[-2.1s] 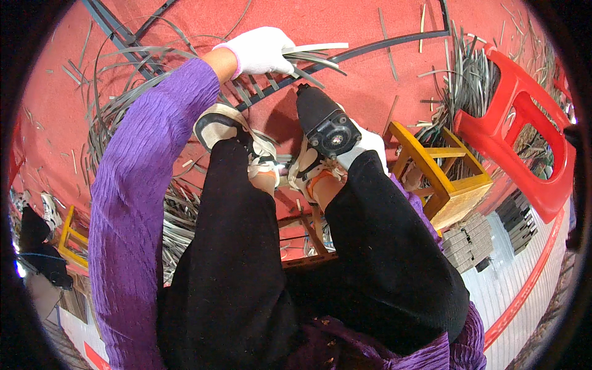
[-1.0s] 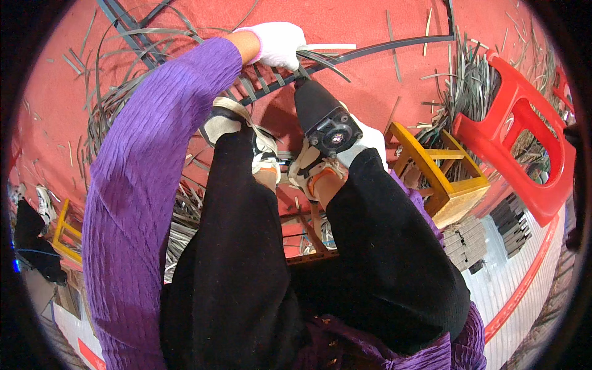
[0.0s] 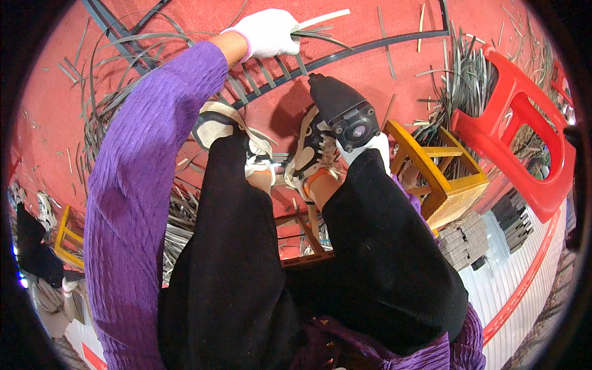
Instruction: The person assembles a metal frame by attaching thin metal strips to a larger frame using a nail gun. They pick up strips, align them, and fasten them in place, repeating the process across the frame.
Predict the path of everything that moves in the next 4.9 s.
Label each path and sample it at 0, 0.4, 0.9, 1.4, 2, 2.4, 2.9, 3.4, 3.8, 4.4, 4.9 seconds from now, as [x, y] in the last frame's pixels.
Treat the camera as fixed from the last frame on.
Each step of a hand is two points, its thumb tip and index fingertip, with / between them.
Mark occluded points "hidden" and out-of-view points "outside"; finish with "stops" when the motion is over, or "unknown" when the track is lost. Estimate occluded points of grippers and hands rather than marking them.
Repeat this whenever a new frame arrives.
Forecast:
black pneumatic nail gun: [344, 111] [337, 107] [336, 108] [363, 103] [360, 109] [359, 108] [348, 107] [347, 103] [360, 104] [366, 100] [365, 95]
bunch of thin gray strips: [125, 63] [125, 63] [121, 61] [116, 62] outside outside outside outside outside outside outside
left hand: [297, 48]/[285, 40] [295, 45]/[285, 38] [299, 43]/[285, 34] outside/[323, 10] [317, 42]/[310, 48] [311, 55]/[301, 48] [310, 47]/[299, 38] [306, 48]/[296, 41] [322, 34]/[315, 28] [327, 46]/[321, 39] [332, 44]/[326, 40]
right hand: [337, 133]/[342, 119] [332, 126]/[339, 112] [331, 127]/[339, 113] [353, 127]/[357, 121] [347, 133]/[349, 129] [351, 132]/[353, 127] [341, 132]/[346, 117] [339, 124]/[346, 112] [349, 132]/[349, 122] [354, 121]/[355, 116] [351, 118]/[354, 112]

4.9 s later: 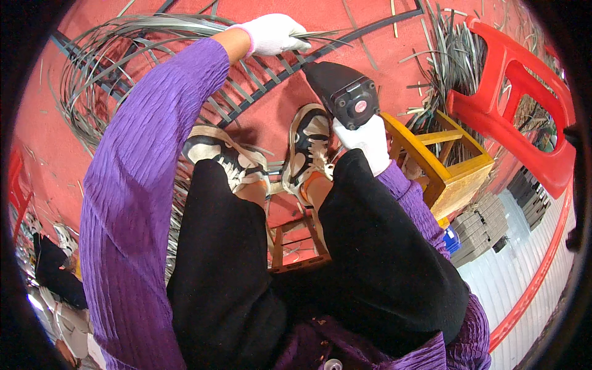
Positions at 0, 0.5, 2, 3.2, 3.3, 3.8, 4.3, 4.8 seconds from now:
black pneumatic nail gun: [343, 93] [352, 94] [351, 88] [369, 80] [367, 79] [359, 102] [337, 112] [337, 112]
dark metal frame: [242, 72] [242, 72] [242, 72] [242, 72] [242, 72] [242, 72] outside [143, 75]
bunch of thin gray strips: [128, 32] [128, 29] [133, 25] [132, 24] [132, 23] [102, 58] [90, 105] [109, 153]
left hand: [303, 48]/[298, 45] [313, 33]/[305, 32] [304, 40]/[294, 33] [322, 35]/[316, 32] [321, 36]/[315, 34] outside [112, 74]/[112, 76] [77, 65]/[75, 55]
right hand: [332, 119]/[336, 112] [339, 122]/[342, 118] [344, 114]/[348, 110] [354, 106]/[357, 103] [354, 105]/[357, 103] [354, 118]/[369, 99] [335, 54]/[336, 30] [327, 80]/[331, 61]

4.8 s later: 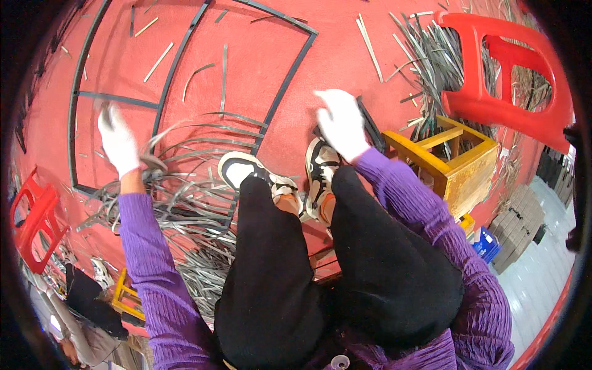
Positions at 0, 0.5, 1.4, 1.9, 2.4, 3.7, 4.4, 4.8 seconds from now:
black pneumatic nail gun: [368, 125] [347, 124] [342, 115] [317, 129] [305, 127] [322, 117] [319, 113] [313, 113]
bunch of thin gray strips: [153, 190] [146, 179] [147, 167] [149, 170] [146, 170] [144, 164] [145, 159] [145, 160]
left hand: [118, 117]/[114, 109] [259, 98]/[267, 117] [257, 106]/[252, 108] [254, 106]/[247, 105] [253, 105]/[248, 105] [264, 94]/[266, 98] [267, 98]/[264, 97] [267, 98]/[265, 96]
right hand: [325, 114]/[324, 96] [351, 151]/[355, 140] [347, 138]/[350, 127] [324, 150]/[323, 129] [315, 146]/[313, 127] [325, 141]/[330, 129] [322, 138]/[328, 130] [320, 137]/[323, 130]

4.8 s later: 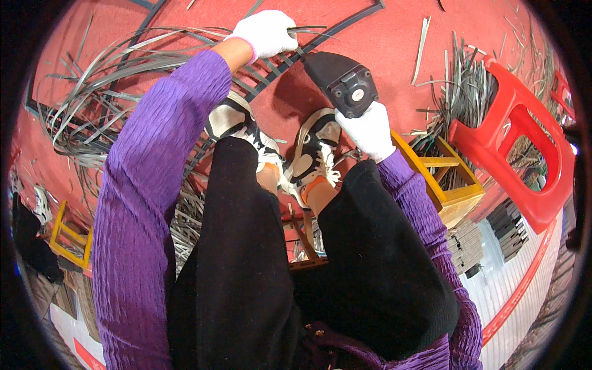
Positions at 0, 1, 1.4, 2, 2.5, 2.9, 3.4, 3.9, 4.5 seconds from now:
black pneumatic nail gun: [342, 83] [364, 83] [364, 83] [351, 75] [356, 75] [397, 88] [433, 87] [375, 88] [340, 89]
bunch of thin gray strips: [111, 74] [105, 66] [106, 62] [105, 64] [107, 67] [118, 78] [212, 53] [195, 72] [176, 68]
left hand: [292, 43]/[287, 40] [301, 11]/[296, 5] [296, 28]/[287, 27] [297, 26]/[285, 24] [290, 9]/[285, 9] [323, 48]/[315, 51] [368, 180]/[359, 161] [375, 67]/[368, 87] [351, 80]/[351, 75]
right hand: [335, 112]/[340, 105] [356, 109]/[358, 105] [356, 109]/[359, 106] [342, 102]/[348, 97] [351, 102]/[354, 97] [391, 113]/[384, 115] [452, 131]/[435, 147] [383, 116]/[374, 100] [345, 195]/[346, 193]

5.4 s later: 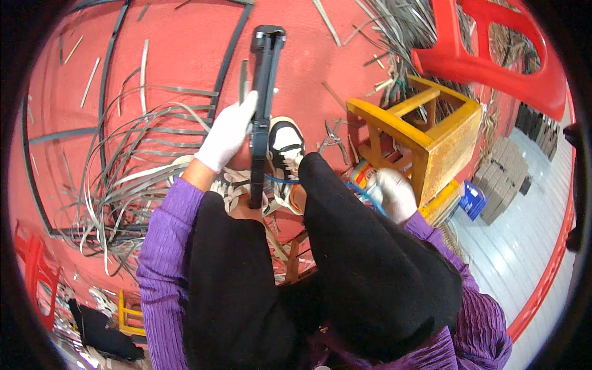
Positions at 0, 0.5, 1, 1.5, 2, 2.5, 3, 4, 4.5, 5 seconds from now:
black pneumatic nail gun: [263, 106] [269, 101] [266, 96] [250, 75] [245, 59] [304, 63] [286, 84] [270, 83] [284, 67] [284, 68]
bunch of thin gray strips: [116, 185] [114, 183] [111, 186] [103, 187] [106, 193] [94, 187] [95, 191] [97, 194] [91, 186] [91, 183]
left hand: [255, 98]/[270, 96] [263, 94]/[265, 116] [252, 84]/[270, 101] [263, 96]/[262, 97] [238, 76]/[250, 67] [203, 80]/[201, 83] [205, 74]/[201, 74] [203, 71]/[198, 73] [179, 49]/[195, 48] [215, 65]/[212, 65]
right hand: [380, 172]/[374, 173] [282, 55]/[284, 44] [266, 127]/[309, 28] [254, 15]/[254, 6] [262, 55]/[250, 65] [302, 95]/[310, 78] [291, 111]/[296, 103] [278, 109]/[282, 102] [289, 94]/[294, 91] [288, 95]/[293, 91]

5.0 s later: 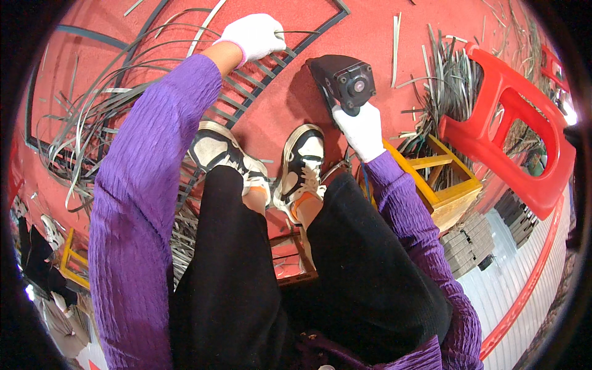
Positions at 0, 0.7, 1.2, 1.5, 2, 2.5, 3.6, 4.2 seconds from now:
black pneumatic nail gun: [342, 83] [334, 81] [347, 75] [349, 73] [348, 69] [360, 68] [357, 63] [378, 99]
bunch of thin gray strips: [94, 104] [91, 108] [94, 101] [95, 100] [96, 98] [96, 96] [94, 98] [92, 139]
left hand: [282, 46]/[277, 45] [282, 44]/[279, 43] [302, 25]/[291, 24] [301, 27]/[293, 24] [298, 32]/[301, 26] [306, 13]/[300, 14] [306, 15]/[304, 12] [78, 167]/[76, 161]
right hand: [335, 110]/[339, 108] [326, 109]/[332, 104] [338, 105]/[341, 104] [338, 102]/[340, 101] [338, 97]/[340, 96] [348, 94]/[349, 106] [347, 87]/[349, 91] [374, 115]/[373, 126]

